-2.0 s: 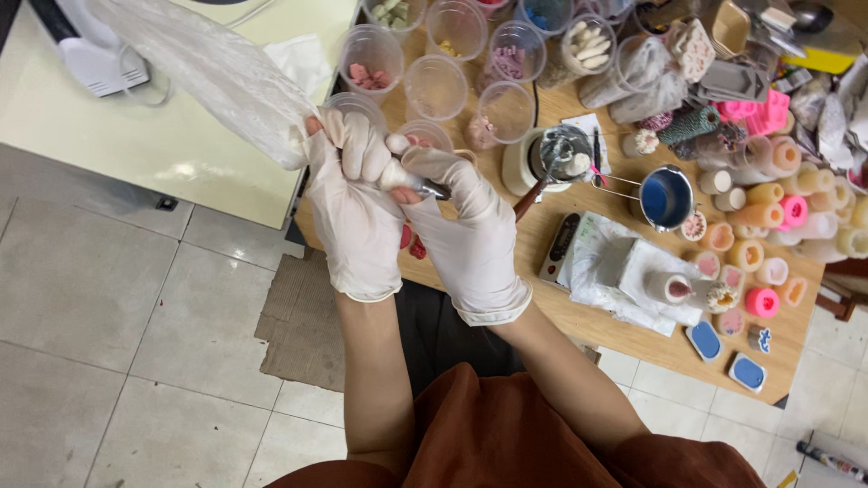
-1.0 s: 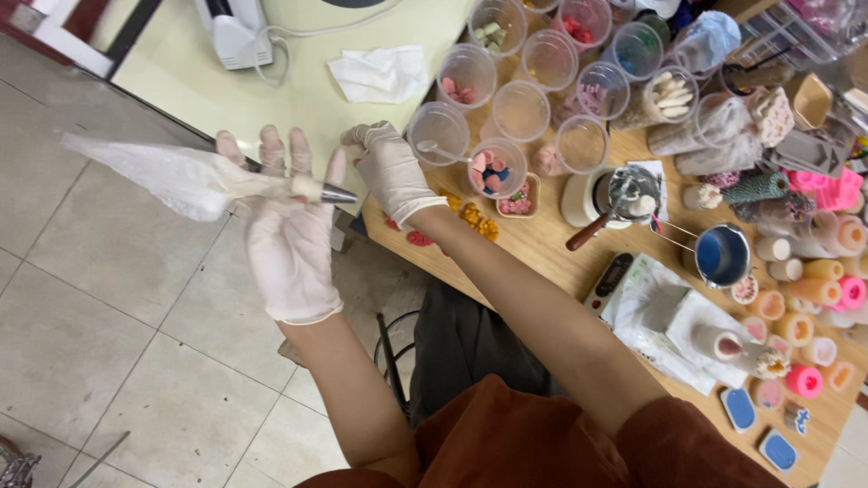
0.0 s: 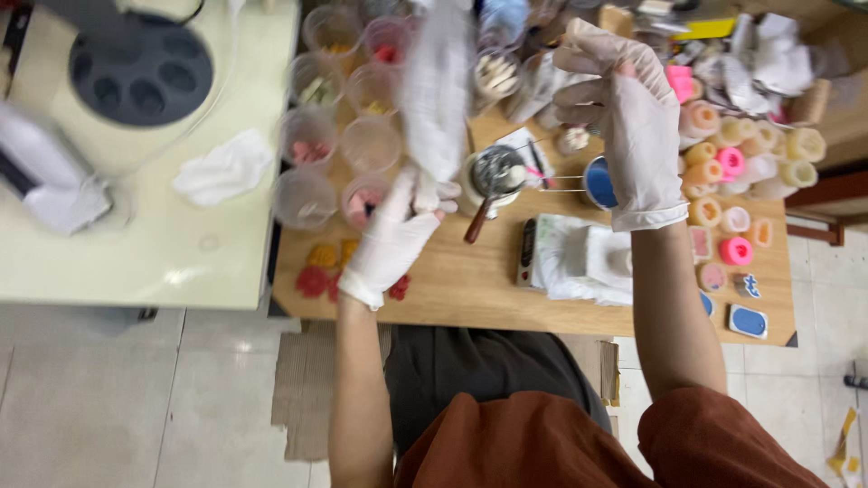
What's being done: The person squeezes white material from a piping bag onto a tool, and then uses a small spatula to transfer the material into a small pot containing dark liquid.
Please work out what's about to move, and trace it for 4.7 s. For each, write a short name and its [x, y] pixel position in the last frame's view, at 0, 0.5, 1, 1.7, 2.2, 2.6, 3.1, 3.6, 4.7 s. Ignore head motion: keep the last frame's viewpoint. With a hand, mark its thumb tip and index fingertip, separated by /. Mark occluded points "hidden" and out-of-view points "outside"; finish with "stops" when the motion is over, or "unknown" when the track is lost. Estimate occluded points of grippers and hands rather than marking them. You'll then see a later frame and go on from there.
translucent plastic piping bag: [437, 95] [616, 101] [655, 135] [621, 126] [587, 154] [587, 139] [518, 175] [510, 177] [525, 159]
left hand: [446, 206]/[441, 181] [570, 191]/[576, 135] [594, 198]/[611, 154] [574, 199]/[583, 159] [555, 205]/[579, 173] [559, 219]/[595, 174] [515, 207]/[510, 193] [501, 180]/[494, 165] [511, 151]/[500, 162]
right hand: [620, 62]/[586, 49] [679, 151]/[673, 144] [712, 143]/[716, 133] [618, 146]/[654, 123] [586, 142]/[620, 130] [603, 147]/[606, 124] [554, 205]/[550, 193] [551, 213]/[552, 203] [566, 191]/[577, 184]

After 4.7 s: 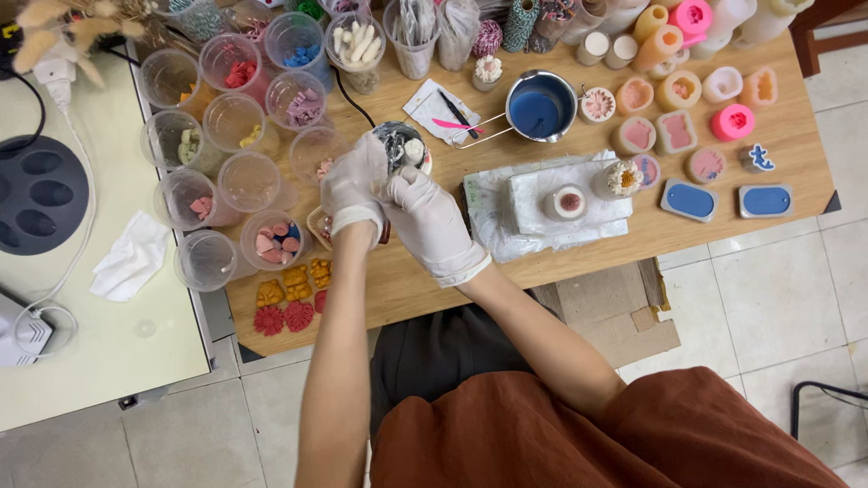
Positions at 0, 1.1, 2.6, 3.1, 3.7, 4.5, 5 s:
translucent plastic piping bag: [364, 165] [379, 102] [371, 107] [371, 105] [376, 103] [370, 122] [368, 122]
left hand: [374, 146]/[372, 159] [380, 106]/[366, 108] [364, 114]/[351, 116] [367, 106]/[357, 110] [370, 132]/[358, 121] [386, 154]/[381, 122] [379, 157]/[364, 130]
right hand: [385, 205]/[385, 199] [397, 112]/[411, 111] [388, 94]/[401, 87] [380, 100]/[391, 95] [388, 99]/[394, 90] stops

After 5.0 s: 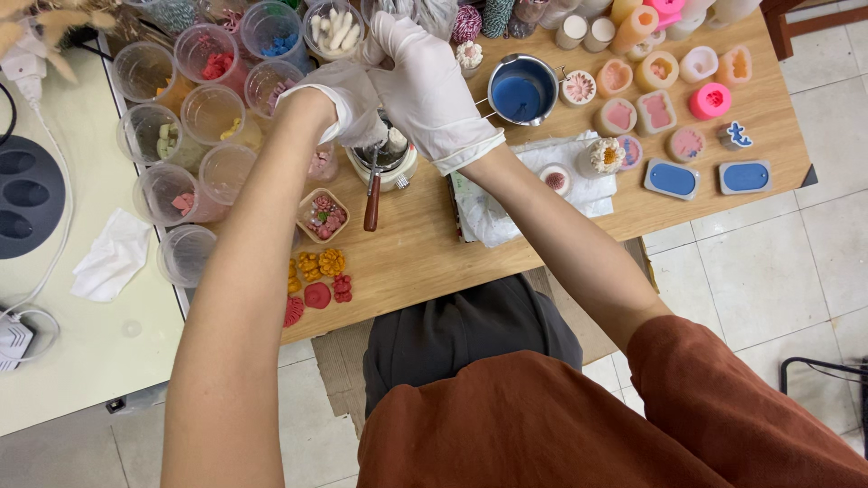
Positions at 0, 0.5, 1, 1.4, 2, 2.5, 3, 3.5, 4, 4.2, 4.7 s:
translucent plastic piping bag: [358, 98] [358, 102] [359, 102] [353, 101] [353, 99] [351, 103] [304, 122] [301, 125] [303, 129] [308, 130] [319, 136]
small metal spatula with wooden handle: hidden hidden hidden hidden hidden hidden hidden hidden [410, 87] [418, 92] [422, 117]
left hand: [371, 135]/[356, 109] [373, 146]/[356, 117] [372, 157]/[354, 127] [372, 145]/[363, 106] [382, 142]/[354, 103] [368, 118]/[359, 108] [336, 128]/[346, 125] [318, 136]/[314, 132] [334, 139]/[330, 138] [343, 136]/[338, 136] [365, 143]/[347, 140]
right hand: [370, 71]/[376, 55] [364, 74]/[377, 55] [368, 74]/[375, 57] [367, 74]/[370, 56] [372, 77]/[375, 62] [362, 78]/[367, 64] [440, 103]/[433, 91] [429, 102]/[441, 80] [409, 87]/[401, 94] [434, 78]/[423, 90] [430, 105]/[415, 117]

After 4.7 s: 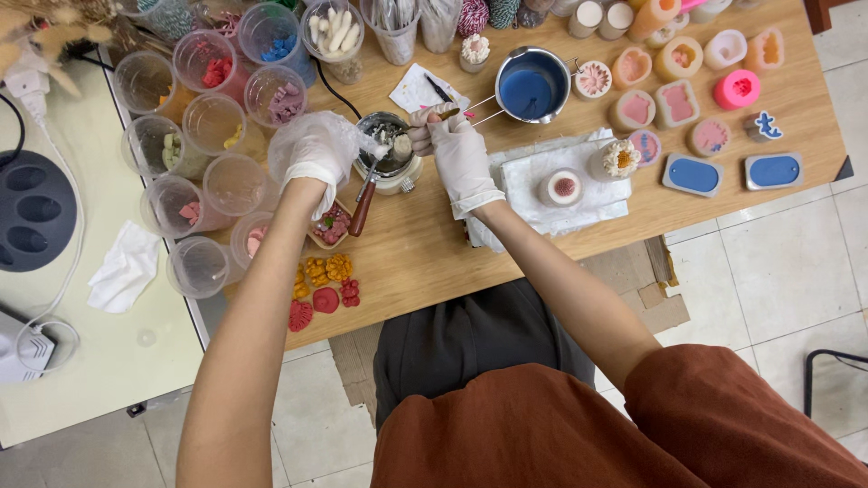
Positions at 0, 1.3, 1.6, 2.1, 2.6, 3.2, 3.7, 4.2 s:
translucent plastic piping bag: [320, 141] [309, 147] [307, 147] [313, 149] [303, 149] stops
small metal spatula with wooden handle: [423, 123] [419, 151] [414, 151] [417, 155] stops
left hand: [367, 147]/[349, 144] [353, 153]/[347, 152] [353, 152]/[351, 152] [353, 154]/[354, 156] [368, 147]/[365, 155] [368, 158]/[354, 164] [369, 157]/[367, 159] [368, 153]/[380, 161]
right hand: [432, 111]/[416, 124] [437, 140]/[427, 147] [433, 141]/[423, 148] [436, 145]/[428, 155] [444, 149]/[440, 154] [434, 149]/[433, 156] stops

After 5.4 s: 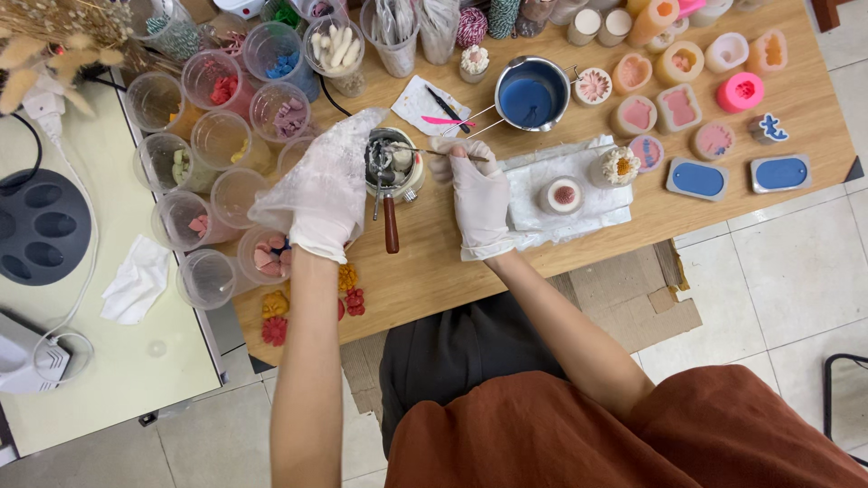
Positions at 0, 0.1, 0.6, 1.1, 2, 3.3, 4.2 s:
translucent plastic piping bag: [323, 174] [321, 172] [332, 187] [329, 194] [342, 181] [355, 167] [376, 162]
small metal spatula with wooden handle: [434, 153] [434, 149] [378, 186] [387, 192] [417, 154] [422, 130] [422, 121]
left hand: [358, 160]/[365, 127] [353, 163]/[362, 122] [348, 143]/[364, 108] [333, 174]/[340, 162] [375, 183]/[386, 156] [338, 154]/[369, 125] [348, 142]/[379, 113]
right hand: [455, 150]/[448, 153] [455, 148]/[444, 146] [403, 210]/[397, 192] [416, 211]/[411, 197] [437, 170]/[419, 155] [471, 163]/[439, 128] [489, 159]/[450, 115]

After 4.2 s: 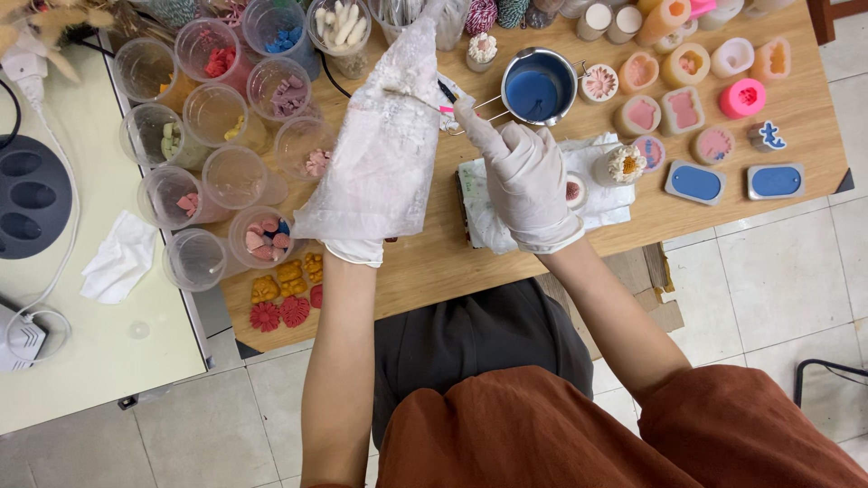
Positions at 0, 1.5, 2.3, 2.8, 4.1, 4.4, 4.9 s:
translucent plastic piping bag: [380, 146] [352, 172] [351, 178] [350, 175] [383, 184] [384, 187] [376, 182]
small metal spatula with wooden handle: [431, 106] [432, 126] [439, 179] [443, 176] [433, 183] [440, 157] [436, 182]
left hand: [351, 124]/[386, 95] [319, 147]/[350, 115] [321, 154]/[354, 121] [320, 158]/[350, 126] [353, 178]/[380, 150] stops
right hand: [498, 149]/[462, 101] [487, 168]/[450, 140] [489, 199]/[457, 176] [491, 197]/[457, 172] [493, 198]/[463, 173] [498, 186]/[474, 161] [496, 205]/[466, 182]

